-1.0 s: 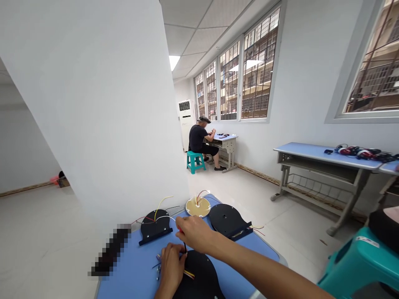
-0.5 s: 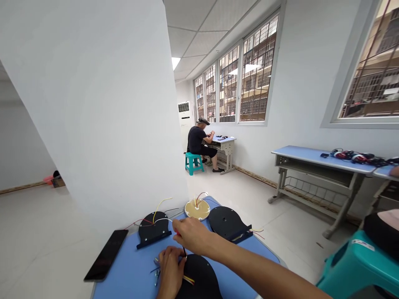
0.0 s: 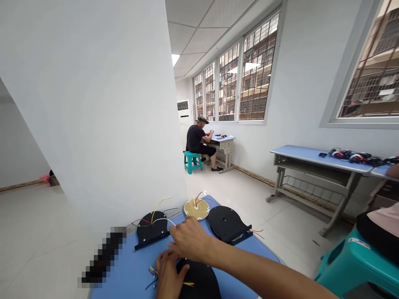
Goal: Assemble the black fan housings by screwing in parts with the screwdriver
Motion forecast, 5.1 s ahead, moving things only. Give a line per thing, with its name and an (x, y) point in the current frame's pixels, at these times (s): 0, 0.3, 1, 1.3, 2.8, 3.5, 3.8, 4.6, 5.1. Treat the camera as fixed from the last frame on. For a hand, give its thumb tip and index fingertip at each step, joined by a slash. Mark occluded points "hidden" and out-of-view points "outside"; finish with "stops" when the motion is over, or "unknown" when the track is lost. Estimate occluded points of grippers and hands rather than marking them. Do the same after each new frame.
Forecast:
red-handled screwdriver: (182, 244) (183, 245) (183, 246) (183, 245) (192, 242) (199, 256) (196, 260) (203, 258) (200, 245)
black fan housing with wires: (199, 281) (198, 280) (198, 281) (199, 282) (198, 296) (198, 296) (198, 296) (198, 296) (207, 291)
left hand: (183, 264)/(184, 256) (184, 266)/(185, 257) (184, 265)/(187, 257) (185, 265)/(187, 257) (152, 293)/(161, 281) outside (172, 295)/(176, 284) (187, 276)/(192, 270) (199, 263)/(207, 263)
right hand: (171, 244)/(174, 235) (175, 229)/(176, 228) (176, 240)/(175, 231) (178, 239)/(175, 231) (190, 238)/(187, 238) (193, 255)/(192, 257) (190, 258)/(188, 260) (204, 259)/(195, 257) (203, 243)/(196, 248)

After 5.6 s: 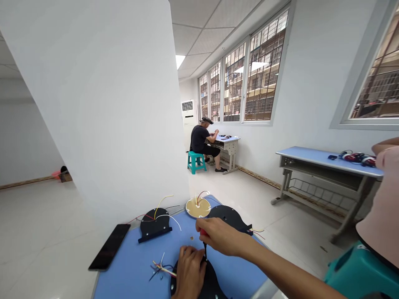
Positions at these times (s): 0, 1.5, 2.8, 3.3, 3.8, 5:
red-handled screwdriver: (204, 238) (203, 242) (212, 247) (231, 249) (250, 251) (257, 231)
black fan housing with wires: (206, 282) (206, 283) (206, 281) (199, 266) (192, 251) (155, 220)
left hand: (199, 263)/(207, 255) (204, 267)/(208, 260) (203, 268)/(201, 253) (156, 270)/(161, 256) (163, 286)/(170, 260) (160, 281)/(171, 280)

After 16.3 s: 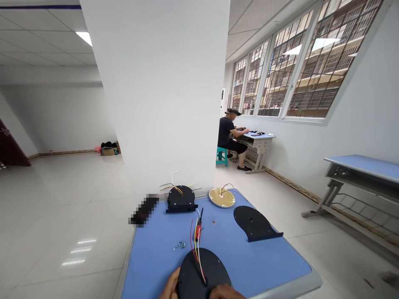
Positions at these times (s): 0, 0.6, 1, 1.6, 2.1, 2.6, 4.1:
red-handled screwdriver: (199, 228) (199, 228) (199, 228) (199, 228) (199, 228) (199, 228) (266, 255)
black fan housing plate: hidden (203, 284) (206, 290) (210, 294) (209, 293) (209, 291) (216, 286)

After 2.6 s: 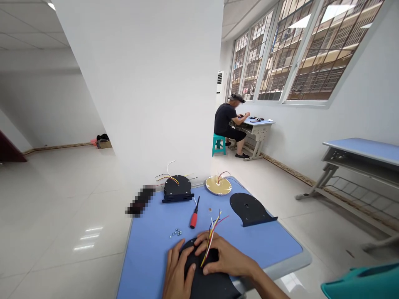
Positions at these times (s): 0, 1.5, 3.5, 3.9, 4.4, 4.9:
red-handled screwdriver: (195, 217) (257, 244) outside (244, 287) (242, 283) (231, 286)
small silver screw: hidden (198, 263) hidden (226, 290) stops
left hand: (189, 262)/(194, 249) (198, 262)/(197, 254) (215, 271)/(231, 274) (205, 278)/(201, 242) (204, 264)/(206, 245) (204, 265)/(207, 248)
right hand: (202, 275)/(196, 255) (272, 237)/(267, 229) (246, 289)/(244, 296) (249, 281)/(237, 279) (237, 277)/(246, 288) (233, 273)/(238, 288)

